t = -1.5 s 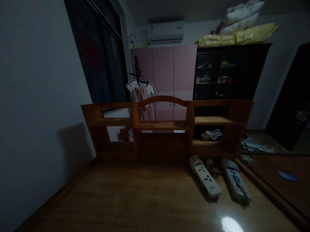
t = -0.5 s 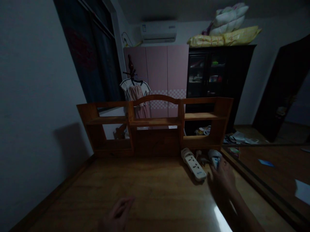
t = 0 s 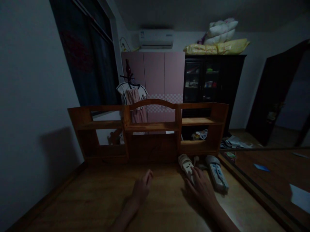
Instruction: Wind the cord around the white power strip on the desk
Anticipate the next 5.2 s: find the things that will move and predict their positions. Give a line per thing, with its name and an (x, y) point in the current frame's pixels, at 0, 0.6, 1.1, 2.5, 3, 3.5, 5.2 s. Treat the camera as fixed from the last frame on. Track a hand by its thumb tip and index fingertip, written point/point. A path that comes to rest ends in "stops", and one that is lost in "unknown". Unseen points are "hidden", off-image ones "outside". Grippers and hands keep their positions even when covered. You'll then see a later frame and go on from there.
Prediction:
white power strip with cord: (188, 169) (190, 169) (165, 174) (172, 166) (176, 166) (165, 175) (167, 173)
left hand: (151, 175)/(154, 176) (150, 174)/(153, 175) (154, 178)/(156, 178) (151, 176)/(151, 180) (147, 180)/(150, 172) (153, 178)/(156, 168) (136, 173)/(140, 166)
right hand: (192, 179)/(192, 168) (194, 175)/(193, 171) (173, 174)/(168, 180) (181, 171)/(174, 172) (180, 171)/(176, 170) unknown

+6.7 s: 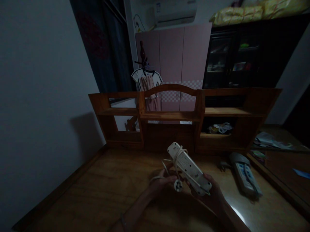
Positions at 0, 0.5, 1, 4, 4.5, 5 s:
white power strip with cord: (189, 169) (186, 169) (182, 175) (191, 166) (192, 164) (191, 162)
left hand: (176, 178)/(176, 166) (167, 164)/(166, 171) (151, 157)/(153, 161) (169, 172)/(168, 159) (175, 181)/(177, 173) (167, 167)/(167, 169)
right hand: (201, 173)/(192, 175) (197, 170)/(189, 174) (196, 174)/(188, 180) (204, 169)/(197, 172) (205, 168)/(196, 169) (200, 169)/(191, 168)

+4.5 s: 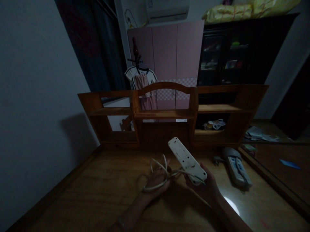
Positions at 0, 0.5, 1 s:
left hand: (171, 178)/(173, 170) (163, 165)/(163, 167) (161, 162)/(159, 163)
right hand: (199, 164)/(191, 165) (195, 165)/(186, 165) (189, 171)/(186, 159)

